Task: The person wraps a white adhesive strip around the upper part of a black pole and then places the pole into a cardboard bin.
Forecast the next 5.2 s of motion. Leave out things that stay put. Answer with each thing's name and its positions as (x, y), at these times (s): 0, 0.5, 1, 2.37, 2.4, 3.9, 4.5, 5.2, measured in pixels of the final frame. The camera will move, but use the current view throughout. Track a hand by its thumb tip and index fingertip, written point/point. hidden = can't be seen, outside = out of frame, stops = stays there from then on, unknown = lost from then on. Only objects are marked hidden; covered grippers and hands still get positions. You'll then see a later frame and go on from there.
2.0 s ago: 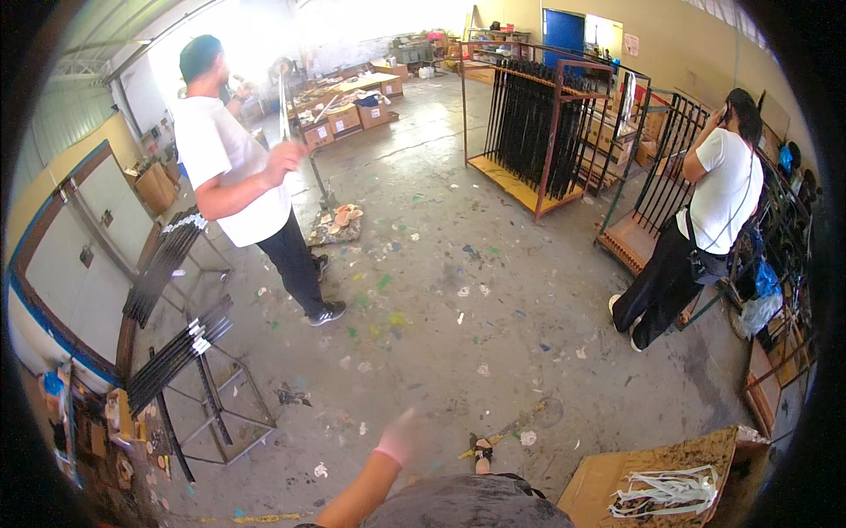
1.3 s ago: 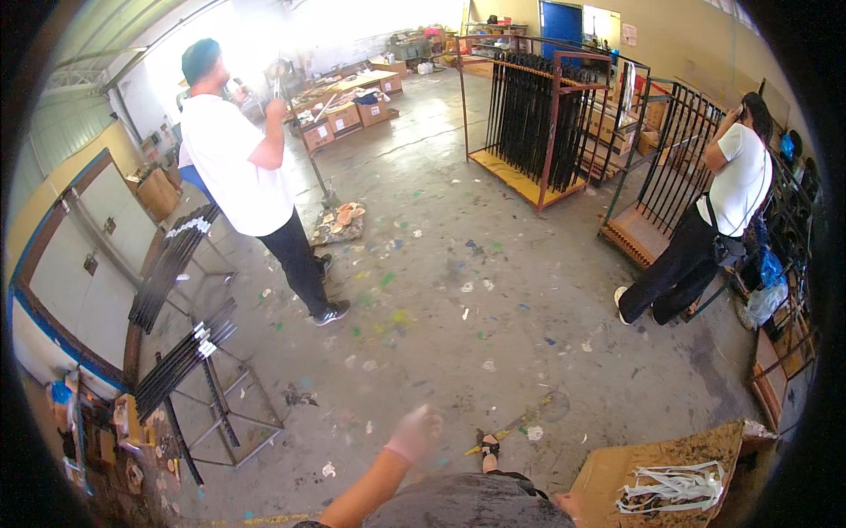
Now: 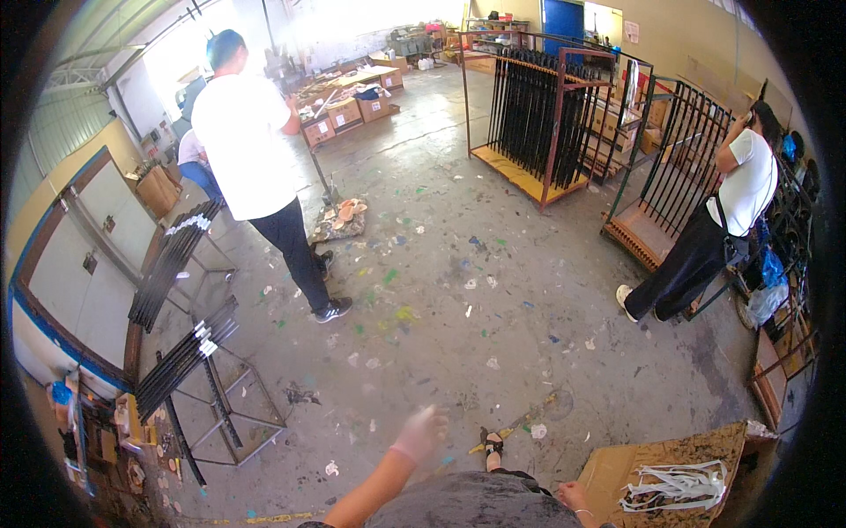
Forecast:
black pole: hidden hidden hidden hidden hidden (266, 126) (325, 132) (403, 121)
white adhesive strip: hidden hidden hidden hidden hidden (266, 139) (313, 155) (396, 159)
left hand: (433, 408)/(442, 411) (431, 409)/(445, 414) (430, 410)/(444, 415) (423, 407)/(438, 413) (423, 407)/(438, 413) (416, 367)/(409, 356) (329, 235)/(295, 211) (396, 210)/(404, 210)
right hand: (558, 487)/(558, 490) (557, 488)/(558, 491) (556, 484)/(558, 488) (561, 474)/(561, 476) (560, 473)/(561, 476) (562, 474)/(564, 478) (561, 471)/(561, 477) (565, 432)/(569, 431)

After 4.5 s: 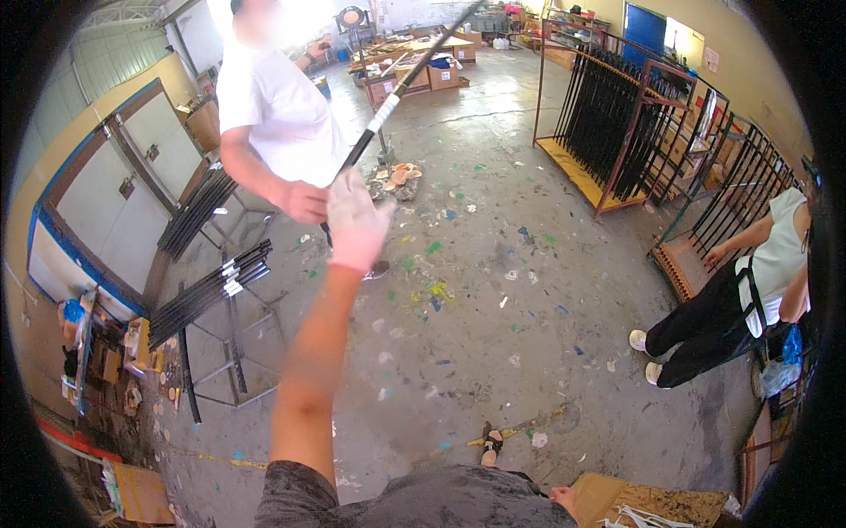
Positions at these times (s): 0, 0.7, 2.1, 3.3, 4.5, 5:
black pole: (400, 90) (495, 96) (582, 246) (536, 244) (561, 234) (557, 231)
white adhesive strip: (383, 112) (480, 135) (553, 310) (643, 321) (671, 332) (669, 332)
left hand: (388, 201)/(354, 169) (472, 191)/(479, 193) (539, 367)/(552, 344) (519, 354)/(536, 336) (556, 314)/(559, 307) (552, 307)/(551, 302)
right hand: (551, 489)/(550, 494) (569, 452)/(573, 452) (569, 362)/(576, 346) (765, 393)/(765, 395) unknown

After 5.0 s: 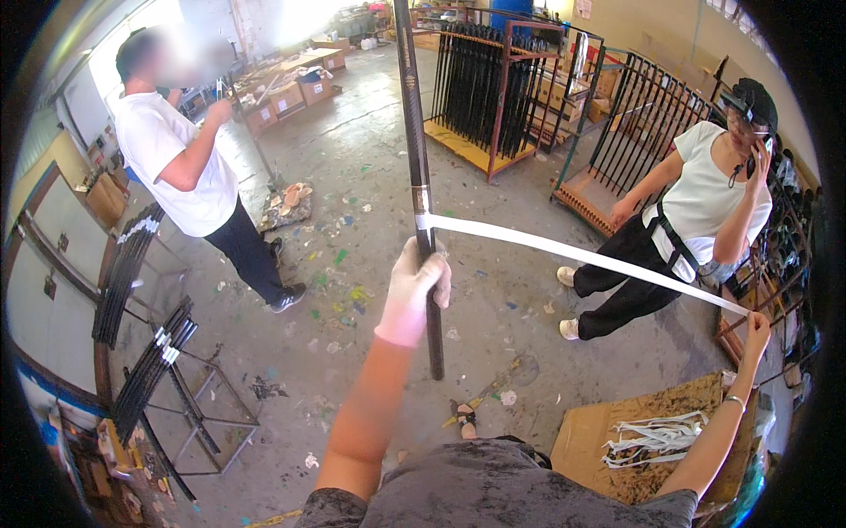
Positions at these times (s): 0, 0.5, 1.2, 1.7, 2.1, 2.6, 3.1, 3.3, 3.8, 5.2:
black pole: (419, 189) (422, 188) (454, 265) (568, 251) (584, 185) (625, 181) hidden hidden hidden hidden
white adhesive strip: (588, 256) (579, 271) (609, 412) (661, 431) (665, 436) (659, 434) (656, 439) (656, 439) (656, 439) hidden
left hand: (439, 258)/(438, 255) (431, 251)/(431, 256) (455, 264)/(459, 276) (552, 236)/(554, 238) (568, 212)/(574, 220) (421, 317)/(427, 319) (340, 402)/(355, 402) (344, 404)/(355, 402) (370, 393)/(381, 390) (387, 389)/(397, 390)
right hand: (753, 313)/(752, 317) (732, 327)/(732, 331) (699, 429)/(703, 429) (705, 441)/(711, 436) (707, 439)/(711, 439) (698, 431)/(711, 425) (529, 457)/(532, 460) (530, 430)/(534, 431) (532, 436)/(536, 439) (538, 429)/(538, 429)

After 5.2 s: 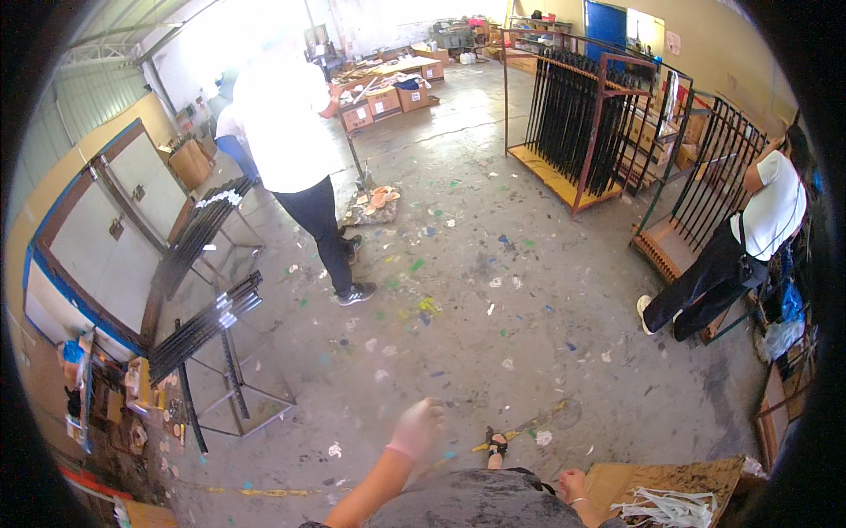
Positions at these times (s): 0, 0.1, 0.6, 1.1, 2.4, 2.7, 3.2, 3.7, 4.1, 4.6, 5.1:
black pole: hidden hidden hidden hidden hidden (340, 142) (340, 142) (365, 120) (435, 122) (526, 207) (509, 232)
white adhesive strip: hidden hidden hidden hidden hidden hidden (299, 121) (353, 141) (410, 150) (516, 253) (504, 296)
left hand: (431, 402)/(440, 406) (430, 406)/(439, 402) (436, 412)/(443, 404) (431, 412)/(441, 407) (435, 406)/(448, 409) (437, 407)/(450, 409) (436, 385)/(445, 384) (365, 217)/(331, 193) (407, 185)/(395, 189) (513, 307)/(517, 293) (507, 333)/(508, 321)
right hand: (561, 475)/(561, 475) (559, 474)/(559, 474) (552, 488)/(552, 490) (554, 484)/(555, 484) (555, 487)/(554, 487) (554, 489)/(554, 490) (563, 475)/(563, 479) (573, 476)/(571, 480) (576, 468)/(577, 472) (527, 301)/(529, 287) (539, 330)/(543, 330)

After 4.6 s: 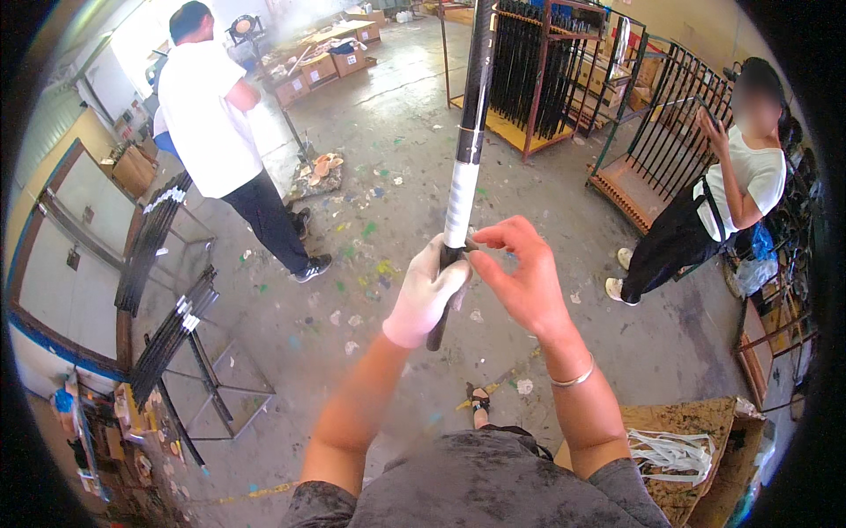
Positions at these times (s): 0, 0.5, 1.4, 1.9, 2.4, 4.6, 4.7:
black pole: (468, 152) (449, 184) (466, 201) (455, 177) (460, 188) (661, 167) (661, 167)
white adhesive strip: (460, 205) (451, 252) (605, 270) (616, 259) (610, 277) (663, 449) (662, 446)
left hand: (465, 265)/(469, 249) (464, 295)/(463, 281) (469, 330)/(464, 320) (461, 279)/(474, 279) (469, 267)/(468, 275) (526, 248)/(530, 252) (485, 274)/(492, 277)
right hand: (481, 256)/(481, 241) (498, 289)/(503, 289) (759, 297)/(758, 300) (763, 342)/(759, 344) (750, 356)/(748, 358) (671, 471)/(680, 474) (623, 488)/(629, 489)

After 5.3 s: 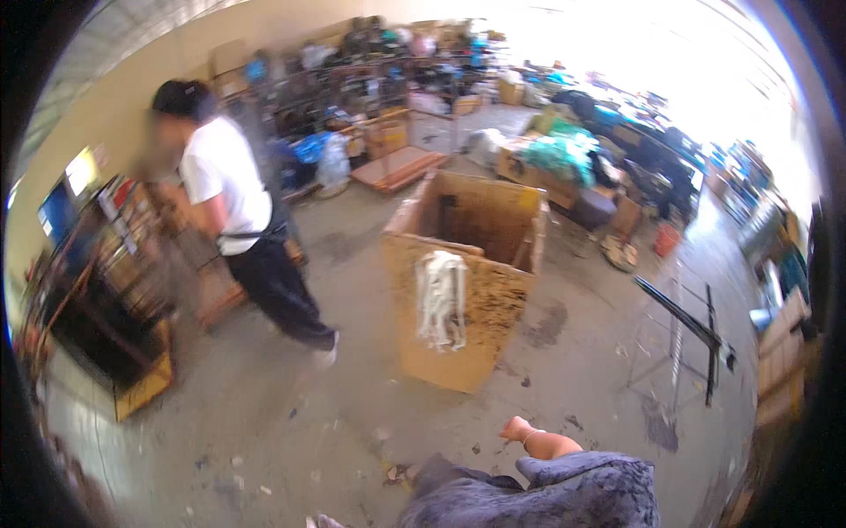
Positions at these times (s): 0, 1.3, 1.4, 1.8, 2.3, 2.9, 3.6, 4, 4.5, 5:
left hand: (322, 516)/(321, 511) outside stops
right hand: (497, 437)/(505, 434) (402, 423)/(407, 421) (411, 422)/(416, 420) (418, 425)/(420, 424) (413, 428)/(416, 425) (401, 423)/(407, 422) (376, 417)/(379, 412) (209, 514)/(198, 509) outside outside

